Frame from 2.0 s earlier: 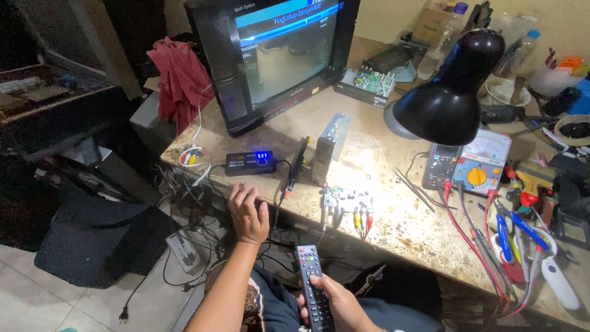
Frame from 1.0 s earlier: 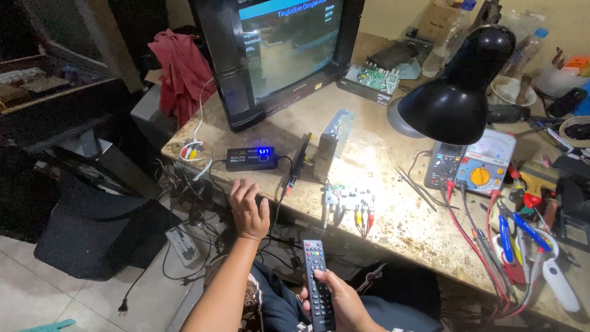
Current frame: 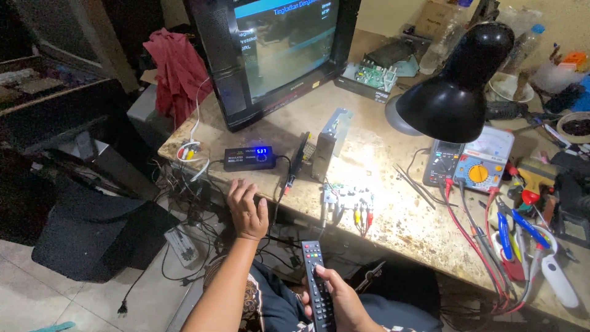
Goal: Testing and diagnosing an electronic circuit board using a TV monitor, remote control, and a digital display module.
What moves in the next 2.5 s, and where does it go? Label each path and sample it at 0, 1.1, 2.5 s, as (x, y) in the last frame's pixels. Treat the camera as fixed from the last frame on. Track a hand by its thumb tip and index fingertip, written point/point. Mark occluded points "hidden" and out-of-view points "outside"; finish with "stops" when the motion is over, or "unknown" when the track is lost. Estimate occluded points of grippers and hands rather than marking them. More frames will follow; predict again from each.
black remote control: (317, 285) (410, 164) (391, 161)
right hand: (317, 267)/(304, 286) (405, 155)/(404, 160) (384, 152)/(382, 156)

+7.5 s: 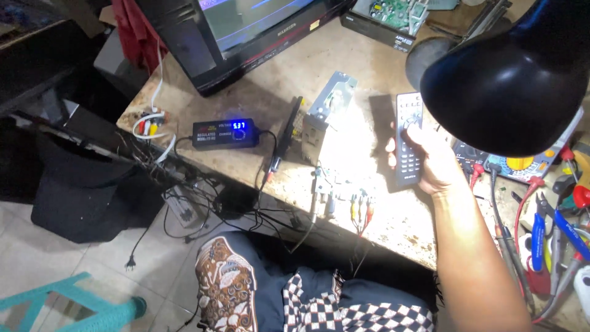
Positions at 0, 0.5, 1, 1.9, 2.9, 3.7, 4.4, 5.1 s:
black remote control: (408, 138) (395, 143) (391, 146) (391, 150) (387, 152) (387, 150) (390, 151) (384, 152)
right hand: (406, 131)/(395, 126) (396, 134)/(386, 132) (383, 135)/(378, 136) (382, 142)/(379, 147) stops

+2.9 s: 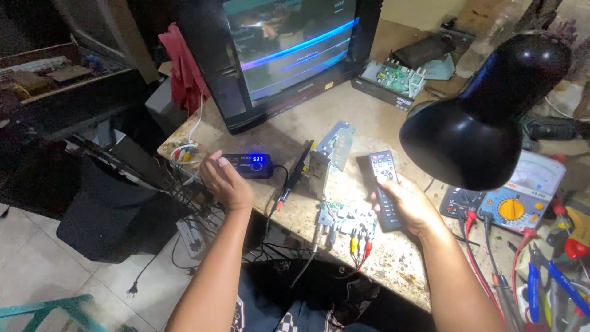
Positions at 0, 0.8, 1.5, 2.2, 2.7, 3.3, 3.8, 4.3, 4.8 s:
black remote control: (387, 190) (387, 188) (389, 189) (384, 190) (394, 178) (391, 167) (396, 176) stops
right hand: (377, 180)/(376, 182) (379, 180)/(377, 183) (378, 178)/(378, 182) (378, 178)/(377, 181) (386, 179)/(402, 168) (391, 172)/(407, 166) (467, 201)/(468, 192) (471, 200)/(464, 195) (470, 199)/(472, 194)

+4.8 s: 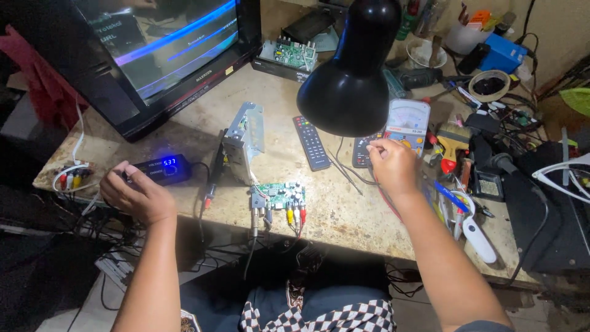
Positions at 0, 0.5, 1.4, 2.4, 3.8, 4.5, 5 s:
metal tweezers: (346, 172) (346, 172) (340, 165) (343, 154) stops
right hand: (372, 147)/(372, 143) (359, 119)/(379, 105) (347, 177)/(350, 174) (338, 172)/(332, 166) (344, 175)/(340, 172) (334, 177)/(333, 173) (350, 168)/(347, 161)

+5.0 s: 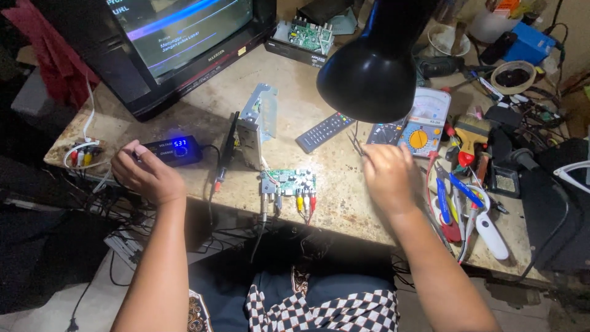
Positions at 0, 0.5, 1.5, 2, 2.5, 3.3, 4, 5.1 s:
black digital multimeter: (385, 134) (385, 134) (382, 137) (372, 147) (377, 145) (376, 138) (379, 134) (376, 142)
right hand: (363, 158)/(361, 151) (358, 170)/(355, 167) (368, 118)/(402, 100) (369, 133)/(380, 109) (365, 135)/(393, 108) (369, 138)/(393, 107) (364, 129)/(412, 96) (371, 128)/(411, 104)

